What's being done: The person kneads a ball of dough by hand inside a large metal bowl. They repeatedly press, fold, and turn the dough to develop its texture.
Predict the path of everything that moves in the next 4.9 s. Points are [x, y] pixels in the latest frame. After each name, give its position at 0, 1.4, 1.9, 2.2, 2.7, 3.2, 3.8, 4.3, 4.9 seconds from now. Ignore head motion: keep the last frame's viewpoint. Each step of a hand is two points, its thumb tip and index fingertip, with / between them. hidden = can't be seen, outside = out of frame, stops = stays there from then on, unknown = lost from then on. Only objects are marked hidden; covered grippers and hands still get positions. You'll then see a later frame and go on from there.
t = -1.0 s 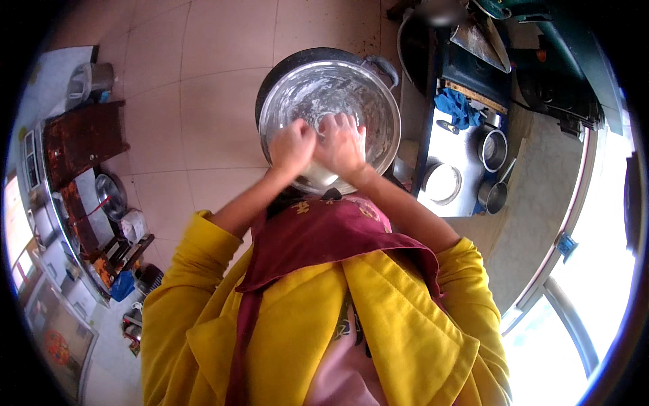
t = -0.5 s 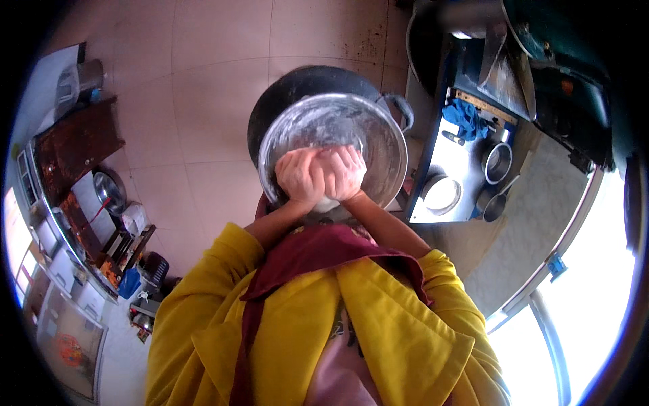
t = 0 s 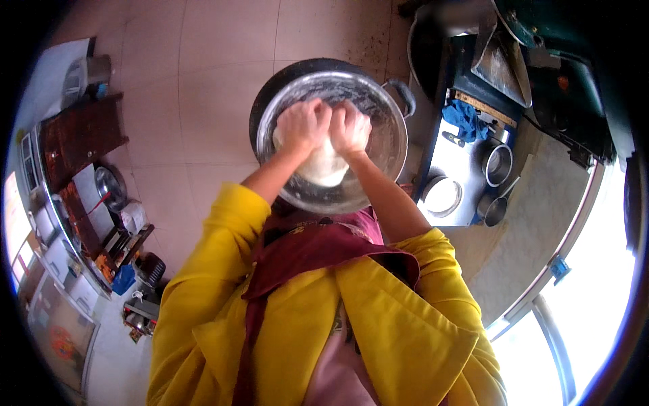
ball of white dough: [318, 155] [331, 169] [325, 150] [330, 149] [325, 165] [326, 153] [325, 186] [330, 171] [313, 143]
left hand: [327, 107]/[319, 108] [329, 148]/[330, 140] [323, 96]/[320, 109] [309, 106]/[321, 114] [314, 147]/[318, 144] [312, 110]/[313, 119] [313, 162]/[311, 163] [329, 154]/[330, 147] [345, 108]/[336, 110]
right hand: [338, 108]/[336, 113] [331, 152]/[332, 143] [332, 99]/[336, 104] [329, 105]/[332, 109] [323, 155]/[329, 145] [329, 107]/[333, 115] [329, 159]/[335, 153] [335, 154]/[340, 149] [353, 115]/[350, 121]

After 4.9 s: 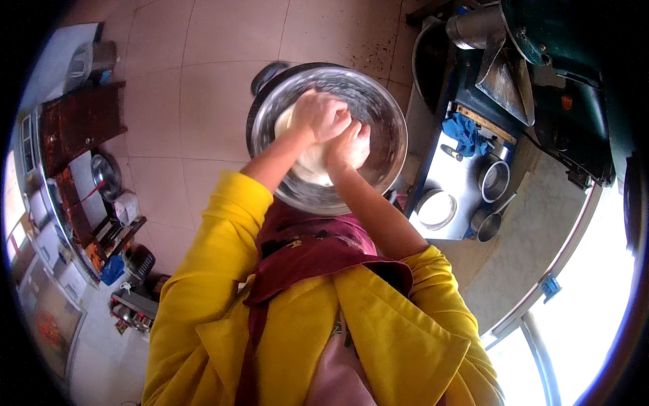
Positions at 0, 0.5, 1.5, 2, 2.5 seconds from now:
ball of white dough: [310, 148] [302, 130] [313, 163] [317, 149] [317, 175]
large steel mixing bowl: [330, 140] [316, 132] [318, 147] stops
left hand: [345, 115]/[336, 116] [259, 100]/[277, 110] [314, 130]/[315, 128] [314, 108]/[314, 111] [317, 158]/[318, 145]
right hand: [352, 122]/[349, 128] [309, 72]/[320, 83] [319, 136]/[322, 131] [327, 101]/[329, 102] [315, 157]/[323, 149]

